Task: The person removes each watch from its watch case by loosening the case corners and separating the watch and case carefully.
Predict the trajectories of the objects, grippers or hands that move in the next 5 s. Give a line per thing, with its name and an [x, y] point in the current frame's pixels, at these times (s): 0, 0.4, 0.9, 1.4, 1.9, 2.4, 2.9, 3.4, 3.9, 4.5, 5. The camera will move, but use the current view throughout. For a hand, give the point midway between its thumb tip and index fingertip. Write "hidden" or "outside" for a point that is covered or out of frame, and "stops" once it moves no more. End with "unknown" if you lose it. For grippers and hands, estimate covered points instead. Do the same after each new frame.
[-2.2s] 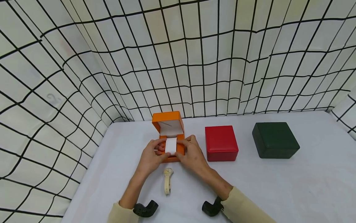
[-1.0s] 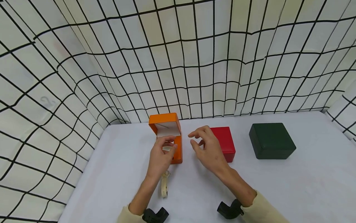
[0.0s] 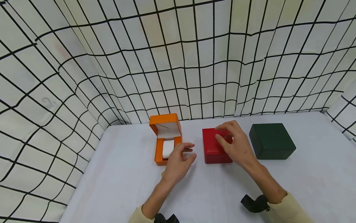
left hand: [188, 150] [193, 149] [196, 150] [199, 151] [200, 149] [201, 149] stops
right hand: [208, 134] [213, 135] [215, 137] [214, 140] [214, 142] [214, 142] [214, 142] [214, 141] [213, 138] [214, 132] [213, 125]

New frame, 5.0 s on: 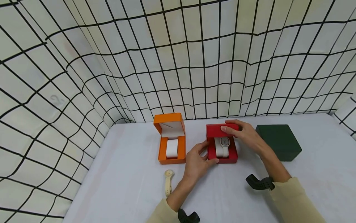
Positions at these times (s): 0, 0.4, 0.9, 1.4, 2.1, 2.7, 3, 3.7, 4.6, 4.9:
right hand: [217, 125] [218, 122] [215, 118] [217, 117] [218, 114] [225, 121] [224, 128] [217, 141] stops

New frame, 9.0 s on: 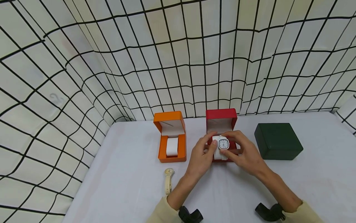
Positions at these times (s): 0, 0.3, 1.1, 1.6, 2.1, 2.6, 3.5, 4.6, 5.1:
white square-faced watch: [224, 145] [224, 145] [224, 145] [226, 145] [227, 146] [228, 146] [228, 147] [228, 163] [226, 171]
right hand: [214, 144] [215, 143] [215, 144] [216, 144] [217, 143] [218, 143] [220, 143] [220, 158] [218, 166]

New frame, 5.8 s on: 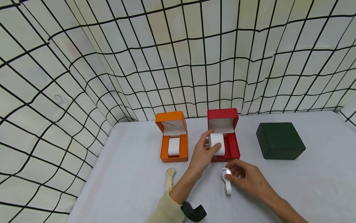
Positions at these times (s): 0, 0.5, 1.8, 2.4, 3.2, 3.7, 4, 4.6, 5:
white watch cushion: [217, 144] [218, 144] [220, 143] [223, 142] [227, 138] [226, 138] stops
left hand: [210, 136] [210, 136] [210, 137] [213, 138] [216, 140] [216, 141] [215, 142] stops
right hand: [217, 172] [218, 172] [225, 149] [221, 148] [225, 143] [224, 143] stops

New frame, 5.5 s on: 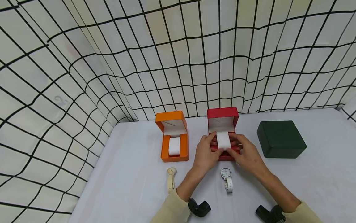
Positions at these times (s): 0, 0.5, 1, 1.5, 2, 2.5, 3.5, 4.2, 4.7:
left hand: [212, 140] [213, 141] [214, 142] [214, 143] [216, 142] [234, 141] [256, 150] [259, 150] [263, 150]
right hand: [221, 142] [220, 143] [221, 145] [223, 145] [234, 141] [252, 136] [274, 134] [274, 134] [276, 138]

